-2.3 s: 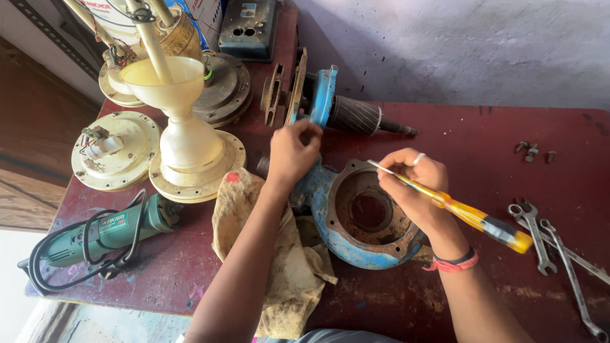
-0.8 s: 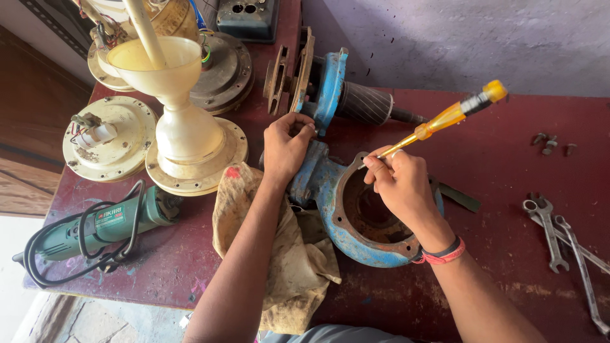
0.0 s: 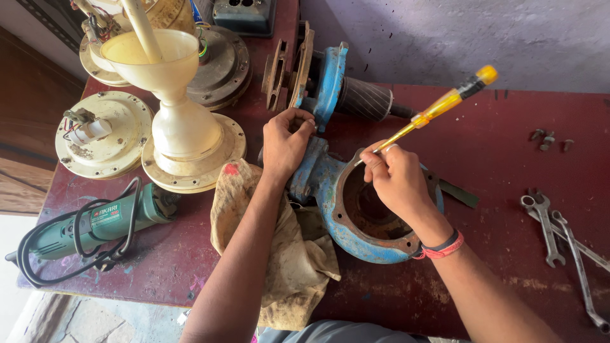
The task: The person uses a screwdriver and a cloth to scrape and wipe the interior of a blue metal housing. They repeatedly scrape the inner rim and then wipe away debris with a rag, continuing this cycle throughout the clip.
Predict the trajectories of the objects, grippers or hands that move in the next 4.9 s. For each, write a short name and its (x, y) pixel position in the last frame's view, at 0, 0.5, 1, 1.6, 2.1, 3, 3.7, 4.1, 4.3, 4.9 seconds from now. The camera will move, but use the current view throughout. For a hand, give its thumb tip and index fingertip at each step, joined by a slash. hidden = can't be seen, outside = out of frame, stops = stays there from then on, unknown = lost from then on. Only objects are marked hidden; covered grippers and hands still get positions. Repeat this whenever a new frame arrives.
yellow-handled screwdriver: (425, 117) (430, 116) (430, 114) (421, 118) (420, 117) (412, 115) (421, 114) (414, 111) (403, 112) (417, 111)

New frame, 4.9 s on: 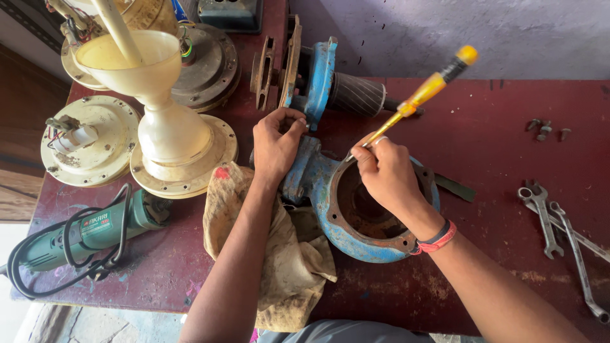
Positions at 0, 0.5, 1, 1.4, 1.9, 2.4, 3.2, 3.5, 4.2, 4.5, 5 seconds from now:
yellow-handled screwdriver: (411, 105) (421, 105) (429, 106) (414, 111) (410, 111) (407, 109) (425, 106) (410, 110) (422, 108) (418, 110) (431, 112)
left hand: (301, 119)/(303, 117) (302, 119)/(304, 117) (301, 119)/(304, 117) (302, 119)/(304, 118) (304, 121)/(306, 116) (321, 134)/(318, 133) stops
right hand: (353, 151)/(356, 155) (357, 147)/(358, 151) (363, 146)/(365, 149) (365, 149)/(367, 152) (359, 147)/(363, 149) (357, 150)/(360, 153) (360, 149)/(361, 152) (352, 151)/(355, 153) (359, 153)/(361, 156) (358, 151)/(361, 153) (367, 147)/(369, 149)

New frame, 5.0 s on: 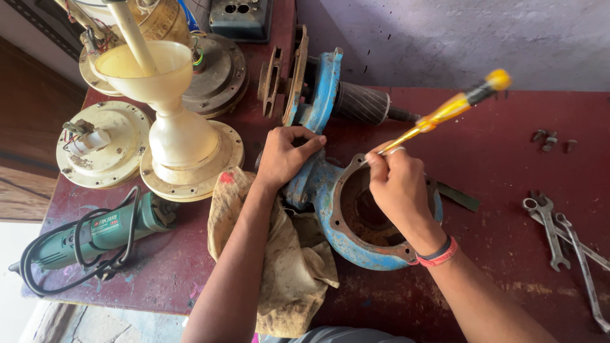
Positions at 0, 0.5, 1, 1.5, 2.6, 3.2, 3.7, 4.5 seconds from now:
yellow-handled screwdriver: (433, 120) (423, 120) (409, 123) (410, 125) (404, 124) (419, 117) (422, 119) (395, 106)
right hand: (369, 153)/(371, 156) (361, 156)/(364, 158) (355, 159)/(358, 160) (354, 159)/(357, 160) (357, 159)/(357, 160) (356, 159)/(357, 161) (360, 155)/(363, 157) (356, 156)/(357, 160)

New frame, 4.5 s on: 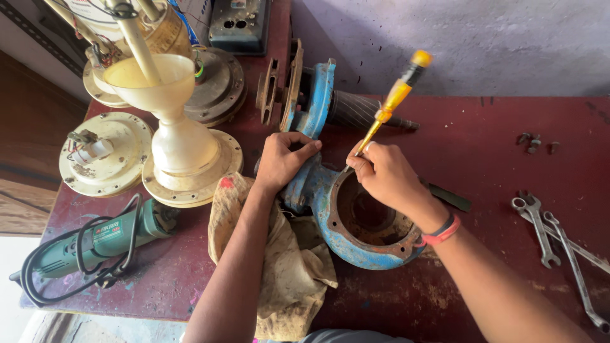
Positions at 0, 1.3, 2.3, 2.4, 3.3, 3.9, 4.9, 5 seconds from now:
yellow-handled screwdriver: (386, 111) (391, 96) (394, 98) (393, 96) (385, 93) (374, 106) (393, 108) (404, 108)
right hand: (350, 159)/(352, 163) (357, 151)/(358, 152) (360, 146)/(362, 149) (360, 147)/(361, 149) (361, 145)/(362, 150) (354, 156)/(356, 152) (359, 157)/(360, 157) (359, 157)/(361, 155)

